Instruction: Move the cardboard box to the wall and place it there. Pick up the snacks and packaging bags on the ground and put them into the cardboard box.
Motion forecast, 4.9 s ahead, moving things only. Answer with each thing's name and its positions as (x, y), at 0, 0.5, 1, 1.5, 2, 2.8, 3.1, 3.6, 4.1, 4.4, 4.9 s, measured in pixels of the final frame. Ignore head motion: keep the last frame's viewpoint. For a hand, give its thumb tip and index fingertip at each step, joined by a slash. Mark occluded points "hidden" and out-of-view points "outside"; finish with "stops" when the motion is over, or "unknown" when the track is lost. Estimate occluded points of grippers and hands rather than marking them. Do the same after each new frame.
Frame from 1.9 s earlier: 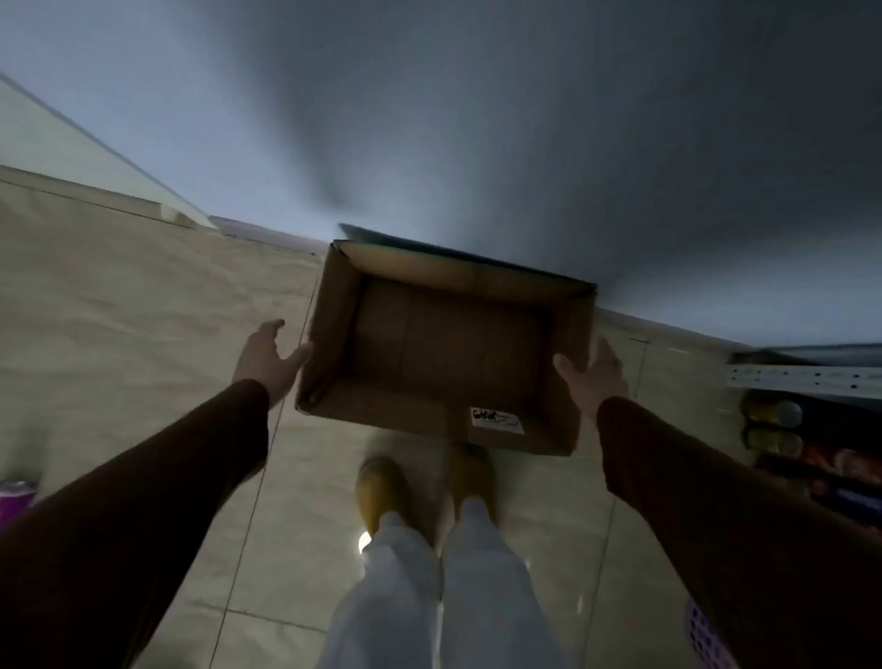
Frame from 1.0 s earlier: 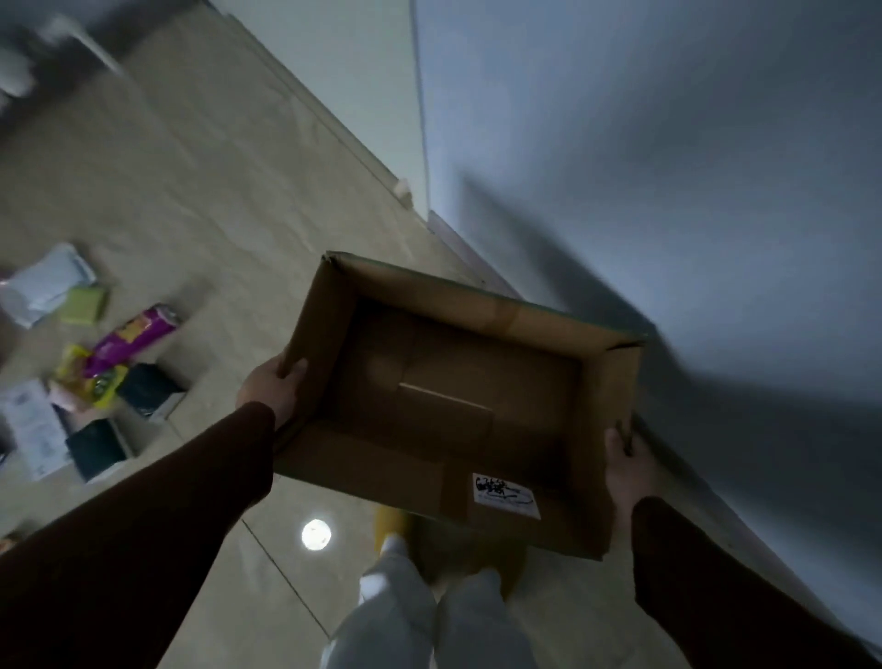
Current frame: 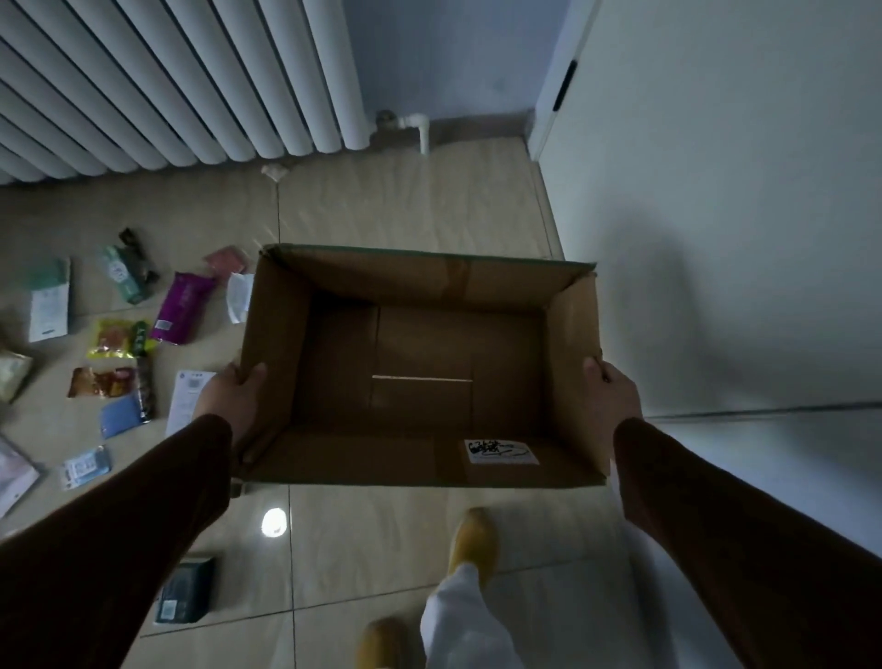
open cardboard box: (425, 367) (405, 258) (394, 215) (393, 219) (398, 207) stops
left hand: (263, 363)/(254, 373) (261, 241)/(256, 253) (276, 183)/(263, 195) (294, 197)/(280, 194) (281, 232)/(260, 218) (113, 535)/(75, 526) (74, 640)/(36, 633) outside outside outside outside
right hand: (591, 360)/(588, 364) (534, 195)/(540, 211) (491, 136)/(501, 153) (465, 150)/(476, 154) (358, 161)/(355, 154) (184, 411)/(183, 407) (108, 488)/(103, 473) outside outside outside outside

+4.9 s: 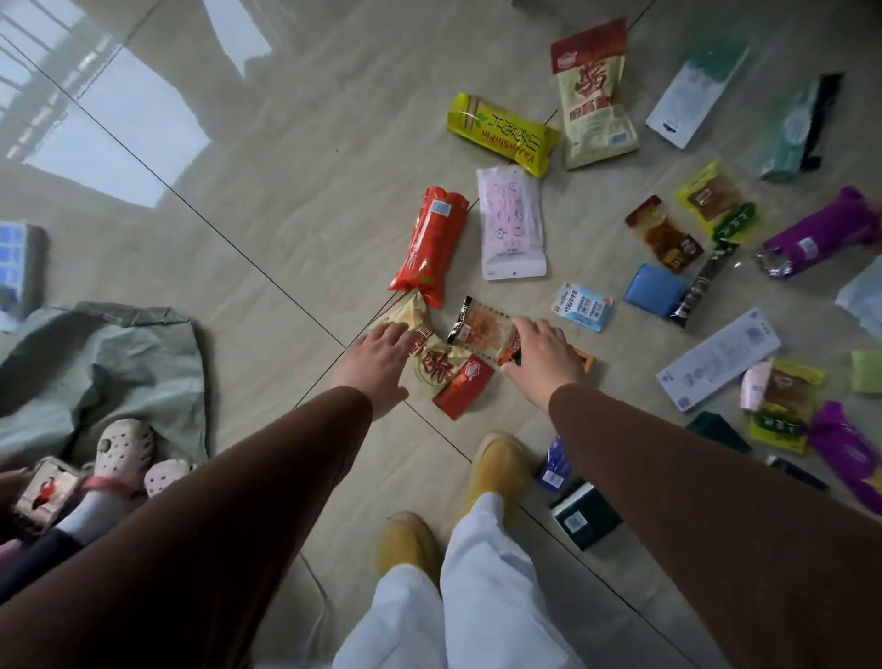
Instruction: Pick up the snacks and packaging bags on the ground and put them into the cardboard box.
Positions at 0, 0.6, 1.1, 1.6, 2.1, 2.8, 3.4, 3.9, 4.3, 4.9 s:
cream snack bag with red top: (434, 359) (439, 363) (431, 319) (442, 253) (439, 255) (507, 269) (715, 423) (846, 469) outside outside
clear orange snack packet with black edges: (484, 330) (475, 326) (513, 309) (515, 247) (506, 250) (646, 342) outside outside outside outside
long red snack bag: (431, 246) (431, 246) (431, 246) (431, 246) (419, 209) (492, 203) (759, 360) outside outside outside
pale pink flat packet: (511, 221) (511, 221) (511, 221) (511, 221) (508, 201) (679, 260) outside outside outside outside
left hand: (408, 389)/(415, 325) (426, 357)/(450, 328) (428, 323)/(420, 318) (446, 252)/(430, 254) (453, 245)/(421, 224) (538, 271)/(505, 218) (864, 514)/(821, 420) outside outside outside
right hand: (504, 365)/(514, 323) (475, 340)/(489, 308) (516, 291)/(530, 287) (510, 224)/(526, 227) (507, 228)/(523, 220) (675, 316)/(694, 309) outside outside outside outside

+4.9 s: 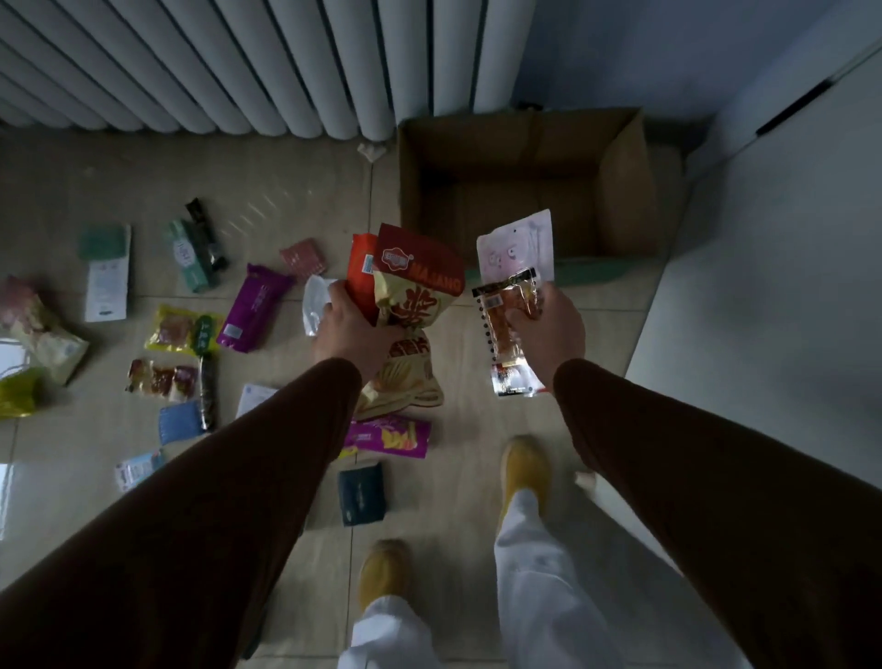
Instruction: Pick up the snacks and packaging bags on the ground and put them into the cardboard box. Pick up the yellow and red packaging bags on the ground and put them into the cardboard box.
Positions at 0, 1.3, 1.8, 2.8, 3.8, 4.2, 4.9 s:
cream snack bag with red top: (407, 320) (478, 193) stops
long red snack bag: (362, 279) (438, 221) (438, 221) hidden hidden hidden hidden
pale pink flat packet: (517, 254) (500, 225) stops
left hand: (408, 327)/(354, 288) (374, 296)/(358, 268) (183, 541)/(158, 504) outside outside outside outside
right hand: (509, 308)/(521, 302) (450, 261)/(439, 242) (238, 485)/(224, 454) outside outside outside (6, 340)/(33, 320)

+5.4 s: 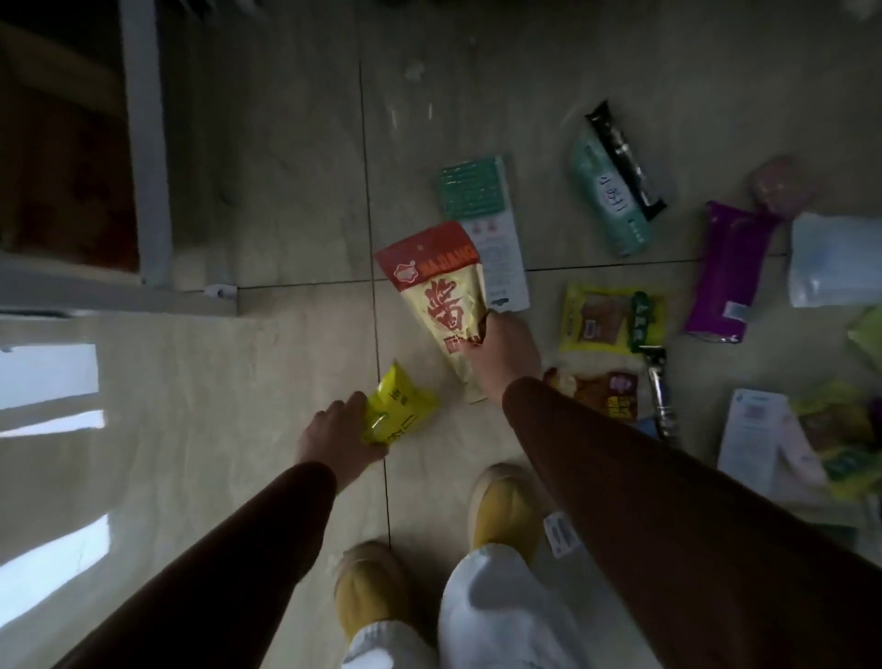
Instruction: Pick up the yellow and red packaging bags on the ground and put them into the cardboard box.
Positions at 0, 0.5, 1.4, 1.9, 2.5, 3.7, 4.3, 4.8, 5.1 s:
long yellow snack bag: (386, 414) (468, 242) (489, 237) (553, 271) (770, 539) outside outside outside outside
cream snack bag with red top: (445, 306) (598, 245) (564, 240) (717, 358) outside outside outside outside outside
white and green card pack: (485, 232) (485, 232) (483, 249) (541, 277) (835, 614) outside outside outside outside
left hand: (389, 448)/(365, 415) (524, 215)/(464, 221) (543, 211)/(509, 206) (703, 284)/(623, 229) outside outside outside outside outside
right hand: (458, 341)/(481, 333) (610, 261)/(624, 263) (566, 246)/(586, 253) (791, 390)/(793, 382) outside outside outside outside outside

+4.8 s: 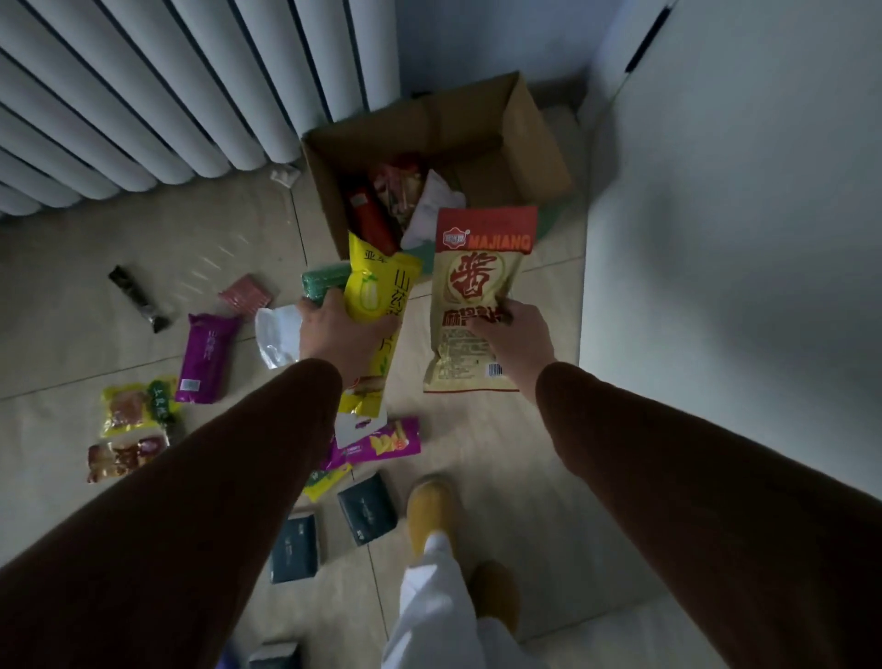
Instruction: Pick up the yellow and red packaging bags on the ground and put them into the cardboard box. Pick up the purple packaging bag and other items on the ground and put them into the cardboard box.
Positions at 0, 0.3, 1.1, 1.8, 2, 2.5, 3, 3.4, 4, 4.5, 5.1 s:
long yellow snack bag: (372, 324) (388, 252) (469, 190) stops
cream snack bag with red top: (478, 299) (486, 230) (508, 178) (508, 178) (508, 178) (508, 178) (508, 178) (508, 178) (508, 178) (508, 178) hidden
white and green card pack: (343, 352) (354, 266) (415, 205) stops
left hand: (397, 312)/(352, 300) (412, 215)/(367, 214) (386, 237)/(376, 218) (204, 561)/(179, 535) (175, 650)/(148, 625) outside outside outside outside outside outside
right hand: (470, 321)/(473, 310) (477, 230)/(481, 220) (440, 214)/(438, 204) (255, 481)/(242, 462) (230, 553)/(216, 535) outside outside outside outside outside outside

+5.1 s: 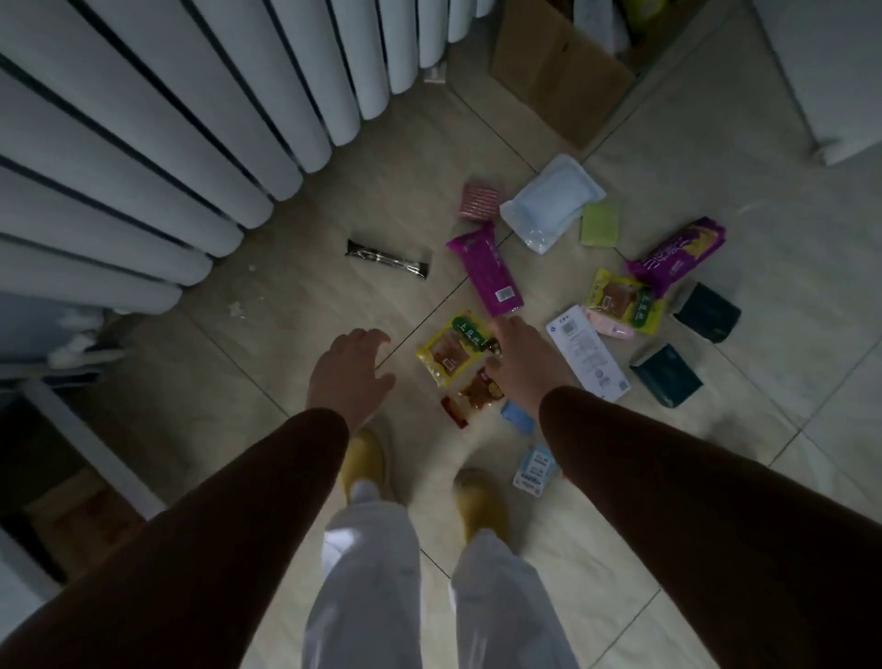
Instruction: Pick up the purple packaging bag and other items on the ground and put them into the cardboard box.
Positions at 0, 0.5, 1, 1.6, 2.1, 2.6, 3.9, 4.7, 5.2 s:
black stick sachet: (387, 258) (387, 258) (391, 276) (456, 326) (456, 332) (520, 388) (725, 446) outside outside
purple snack bag: (487, 269) (487, 269) (483, 271) (511, 378) (488, 378) (573, 439) outside outside outside
yellow and green snack packet: (456, 348) (456, 348) (456, 348) (456, 348) (463, 353) (528, 406) (739, 478) outside outside
small dark red snack packet: (473, 396) (473, 396) (473, 396) (473, 396) (503, 392) (588, 456) outside outside outside
left hand: (392, 372)/(387, 338) (376, 283)/(379, 252) (389, 279)/(393, 270) (450, 342)/(445, 333) (456, 361)/(447, 339) (521, 418)/(518, 410) (738, 500)/(716, 471) outside outside
right hand: (488, 355)/(488, 327) (488, 282)/(502, 265) (478, 292)/(502, 279) (485, 382)/(503, 382) (471, 372)/(483, 380) (551, 433)/(568, 440) outside outside outside

